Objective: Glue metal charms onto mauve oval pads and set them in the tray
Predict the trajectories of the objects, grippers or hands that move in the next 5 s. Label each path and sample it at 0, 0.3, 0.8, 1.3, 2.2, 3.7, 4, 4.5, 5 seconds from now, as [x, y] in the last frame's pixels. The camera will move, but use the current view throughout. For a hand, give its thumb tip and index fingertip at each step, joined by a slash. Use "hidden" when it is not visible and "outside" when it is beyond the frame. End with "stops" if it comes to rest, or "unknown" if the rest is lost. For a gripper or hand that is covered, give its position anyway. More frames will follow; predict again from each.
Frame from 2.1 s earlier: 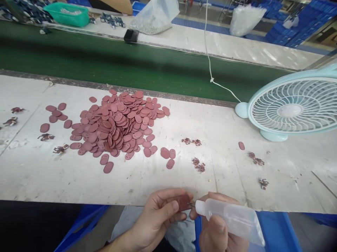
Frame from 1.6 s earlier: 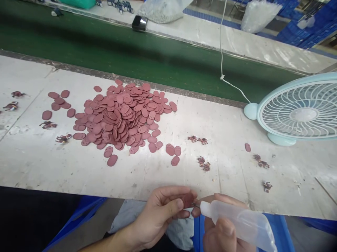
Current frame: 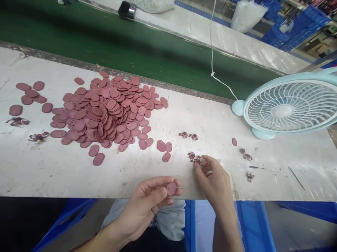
clear glue bottle: [236, 167] [236, 167] [236, 167] [236, 167] [236, 167] [236, 167] [236, 167] [242, 189] [241, 210]
mauve oval pad: [171, 188] [171, 189] [175, 194] [179, 196] [234, 205] hidden hidden hidden hidden
mauve oval pad: [166, 157] [166, 157] [166, 157] [166, 157] [167, 158] [169, 186] [173, 199] [180, 195] [178, 193]
metal charm: [199, 161] [202, 173] [182, 194] [185, 196] [245, 208] hidden hidden hidden hidden
left hand: [167, 188]/[173, 181] [169, 190]/[174, 181] [173, 200]/[174, 190] [178, 200]/[177, 204] [164, 174]/[176, 166] [164, 187]/[169, 177] [169, 198]/[172, 188] [179, 199]/[182, 186] [178, 201]/[179, 181]
right hand: [197, 163]/[200, 158] [205, 176]/[203, 172] [182, 200]/[180, 197] [184, 203]/[183, 201] [246, 211]/[243, 207] [249, 207]/[242, 208] [255, 181]/[228, 168] [255, 192]/[230, 181] [235, 208]/[226, 192]

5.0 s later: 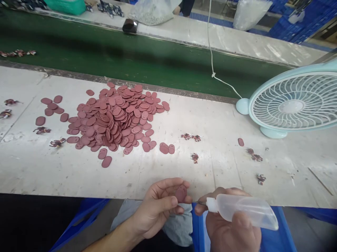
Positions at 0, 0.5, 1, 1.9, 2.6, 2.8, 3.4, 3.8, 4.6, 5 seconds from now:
clear glue bottle: [243, 210] [243, 212] [230, 216] [233, 221] [241, 169] stops
mauve oval pad: [181, 193] [184, 197] [182, 198] [180, 198] [171, 187] [166, 184] [168, 187] [172, 190] [174, 190] [178, 191]
metal charm: [195, 157] [195, 157] [195, 157] [195, 157] [195, 157] [195, 157] [183, 192] [179, 189] [181, 189] [183, 188]
left hand: [180, 201]/[181, 181] [182, 200]/[184, 193] [182, 201]/[185, 188] [179, 200]/[182, 189] [168, 189]/[172, 181] [164, 185]/[168, 177] [167, 191]/[167, 180] [173, 197]/[169, 190] [176, 197]/[174, 201] [178, 194]/[176, 195]
right hand: [237, 209]/[229, 192] [237, 212]/[229, 194] [217, 205]/[222, 196] [225, 214]/[223, 199] [251, 170]/[236, 161] [215, 172]/[209, 165] [186, 188]/[182, 182] [179, 189]/[176, 181] [180, 192]/[178, 184] [185, 186]/[185, 180]

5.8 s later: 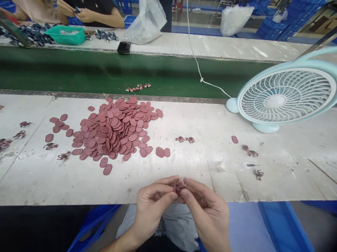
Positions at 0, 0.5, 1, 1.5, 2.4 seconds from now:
mauve oval pad: [176, 188] [180, 189] [260, 229] hidden hidden
mauve oval pad: [160, 152] [160, 152] [160, 152] [159, 168] [158, 176]
metal charm: [182, 185] [186, 188] [272, 232] hidden hidden
left hand: [175, 194]/[174, 191] [179, 198]/[179, 195] [161, 158]/[165, 156] [164, 175]/[167, 168] [161, 184]/[164, 174]
right hand: [183, 191]/[183, 181] [186, 189]/[187, 180] [271, 230]/[266, 222] [235, 197]/[236, 197] [231, 202]/[233, 199]

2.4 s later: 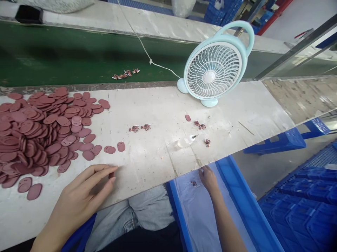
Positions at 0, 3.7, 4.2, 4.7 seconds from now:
mauve oval pad: [111, 175] hidden hidden [78, 170]
bunch of metal charms: [126, 74] [173, 68] [167, 63] [127, 109]
right hand: [197, 171]/[199, 168] [169, 71]/[173, 70] [161, 65]/[165, 63] [142, 115]/[140, 114]

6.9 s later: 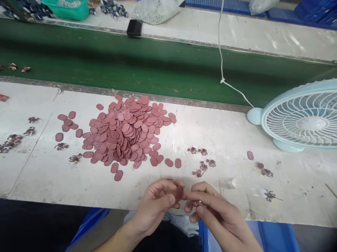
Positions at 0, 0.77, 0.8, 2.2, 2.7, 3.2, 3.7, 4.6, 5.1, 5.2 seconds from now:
mauve oval pad: [179, 194] [182, 196] [182, 196] [227, 210] [247, 220] [242, 215] [238, 211] hidden hidden hidden
mauve oval pad: [169, 162] [169, 162] [169, 162] [169, 163] [163, 162] [158, 175] [159, 178] [161, 193] [157, 191] [151, 196]
metal charm: [196, 204] [188, 195] [189, 195] [233, 210] [251, 227] hidden hidden hidden hidden hidden
left hand: [176, 195]/[175, 190] [180, 199]/[180, 199] [180, 200]/[180, 200] [170, 171]/[172, 164] [174, 173]/[170, 165] [167, 188]/[161, 171] [173, 189]/[162, 180] [177, 201]/[169, 197] [152, 196]/[157, 183] [128, 185]/[134, 171]
right hand: [197, 206]/[186, 192] [189, 204]/[187, 196] [189, 204]/[188, 197] [233, 217]/[233, 209] [250, 220]/[248, 220] unknown

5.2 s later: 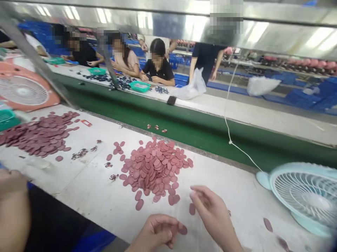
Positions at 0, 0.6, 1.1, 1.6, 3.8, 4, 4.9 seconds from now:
mauve oval pad: [174, 230] [167, 231] [162, 232] [175, 238] outside outside [203, 249]
bunch of metal charms: [157, 128] [156, 128] [187, 141] [220, 201] stops
left hand: [163, 210]/[165, 201] [54, 163]/[51, 166] [110, 192]/[113, 189] [173, 234]/[176, 228] outside/[213, 247] outside/[211, 246] [199, 248]/[204, 240]
right hand: [191, 192]/[189, 188] [154, 128]/[157, 127] [181, 145]/[183, 145] [250, 247]/[240, 251] outside outside [229, 227]/[230, 226]

